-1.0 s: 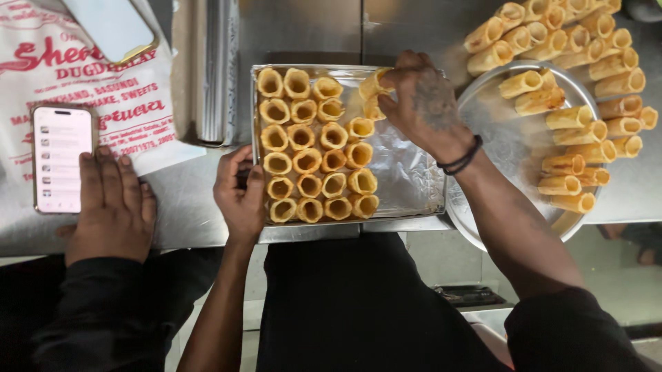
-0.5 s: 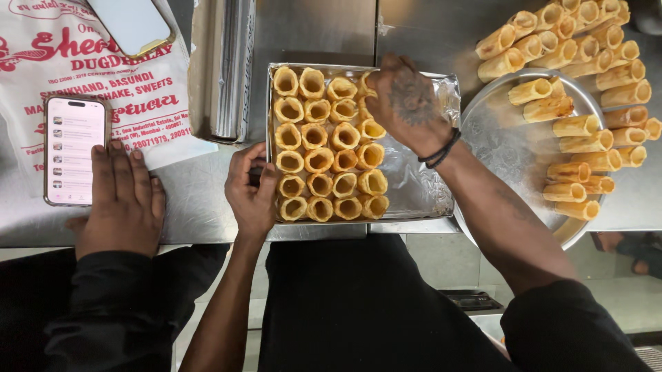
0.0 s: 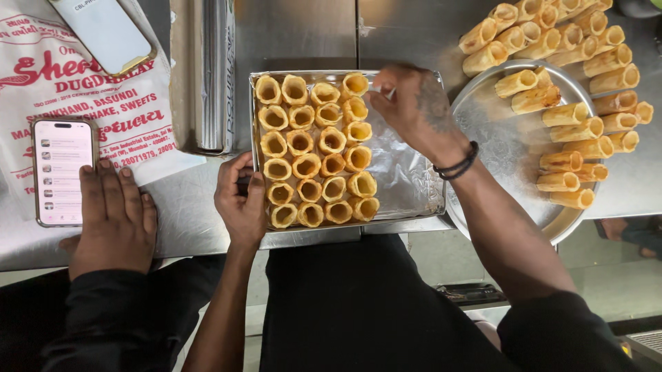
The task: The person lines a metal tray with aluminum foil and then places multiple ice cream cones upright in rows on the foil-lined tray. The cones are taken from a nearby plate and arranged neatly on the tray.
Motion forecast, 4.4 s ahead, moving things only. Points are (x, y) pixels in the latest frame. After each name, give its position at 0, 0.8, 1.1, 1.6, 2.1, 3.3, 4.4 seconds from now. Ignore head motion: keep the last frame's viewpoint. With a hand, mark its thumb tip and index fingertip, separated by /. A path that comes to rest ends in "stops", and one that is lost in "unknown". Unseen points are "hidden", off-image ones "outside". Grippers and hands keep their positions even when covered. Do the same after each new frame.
pair of golden cones: (565, 190) (565, 190) (565, 190) (565, 190) (549, 191) (385, 194) (357, 200)
left hand: (260, 173)/(253, 155) (259, 172)/(252, 153) (258, 172)/(251, 154) (240, 180)/(237, 163) (228, 177)/(226, 159) (251, 174)/(247, 156) (225, 182)/(224, 165)
right hand: (371, 99)/(373, 91) (358, 102)/(362, 94) (368, 100)/(370, 100) (469, 133)/(470, 124) (573, 194)/(579, 189) (397, 199)/(393, 187) (591, 152)/(586, 137)

